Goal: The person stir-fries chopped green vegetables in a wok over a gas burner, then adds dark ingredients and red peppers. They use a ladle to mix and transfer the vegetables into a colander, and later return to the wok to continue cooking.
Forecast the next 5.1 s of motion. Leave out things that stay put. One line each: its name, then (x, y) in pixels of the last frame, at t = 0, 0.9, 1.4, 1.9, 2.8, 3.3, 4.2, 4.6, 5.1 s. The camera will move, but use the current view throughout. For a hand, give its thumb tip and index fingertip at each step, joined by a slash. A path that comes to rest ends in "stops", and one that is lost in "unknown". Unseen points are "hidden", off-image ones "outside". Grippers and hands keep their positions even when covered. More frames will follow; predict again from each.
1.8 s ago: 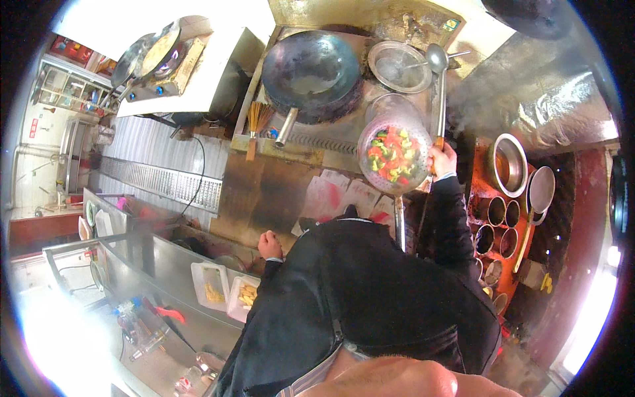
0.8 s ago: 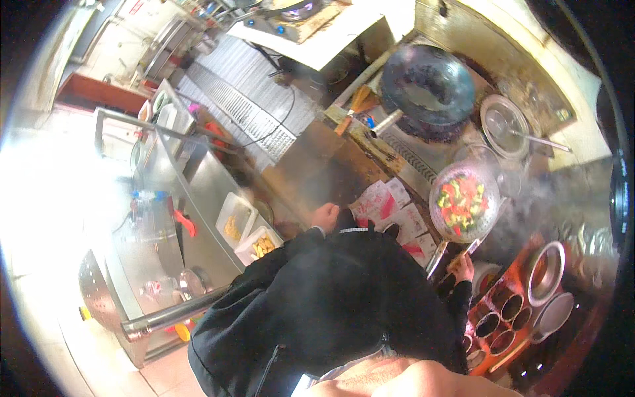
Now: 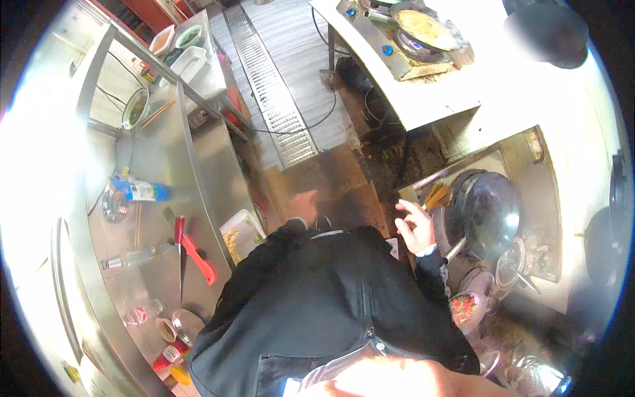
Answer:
left hand: (315, 202)/(316, 195) (270, 150)/(268, 151) (266, 98)/(266, 100) (266, 66)/(266, 68) (304, 58)/(305, 58) (301, 61)/(302, 62) (321, 76)/(322, 78) (350, 125)/(351, 125) (372, 200)/(373, 199)

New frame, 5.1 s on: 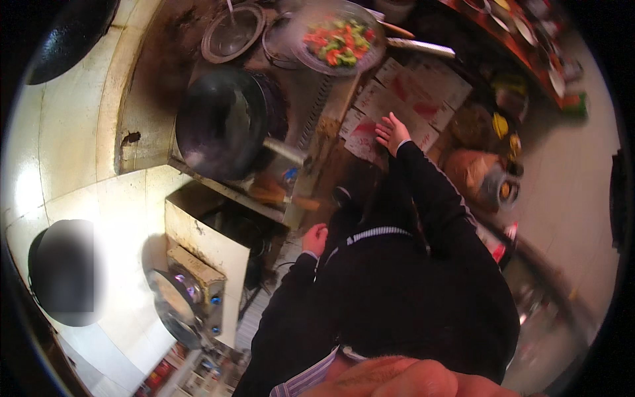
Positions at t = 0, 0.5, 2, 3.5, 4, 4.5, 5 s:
left hand: (325, 229)/(323, 225) (378, 191)/(375, 191) (359, 172)/(360, 172) (302, 376)/(303, 376) (277, 384)/(277, 382) (249, 380)/(250, 377) (220, 370)/(221, 368)
right hand: (391, 114)/(382, 119) (380, 89)/(372, 94) (405, 111)/(405, 109) (263, 333)/(264, 330) (267, 376)/(269, 374) (240, 373)/(242, 371) (215, 364)/(217, 363)

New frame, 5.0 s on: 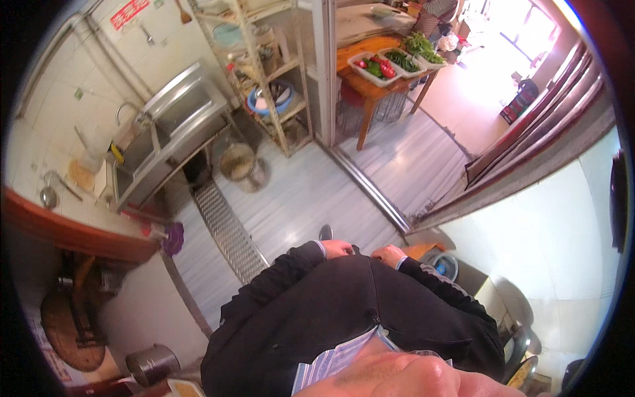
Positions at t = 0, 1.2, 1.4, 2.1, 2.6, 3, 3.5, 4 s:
left hand: (350, 259)/(351, 257) (436, 119)/(434, 124) (449, 103)/(448, 108) (468, 78)/(468, 82) (478, 71)/(478, 75) (481, 62)/(481, 66) (486, 58)/(486, 61) (494, 54)/(494, 57)
right hand: (375, 261)/(370, 259) (451, 132)/(448, 130) (458, 118)/(455, 115) (478, 85)/(476, 85) (487, 80)/(486, 80) (487, 68)/(486, 68) (492, 63)/(491, 63) (500, 63)/(498, 63)

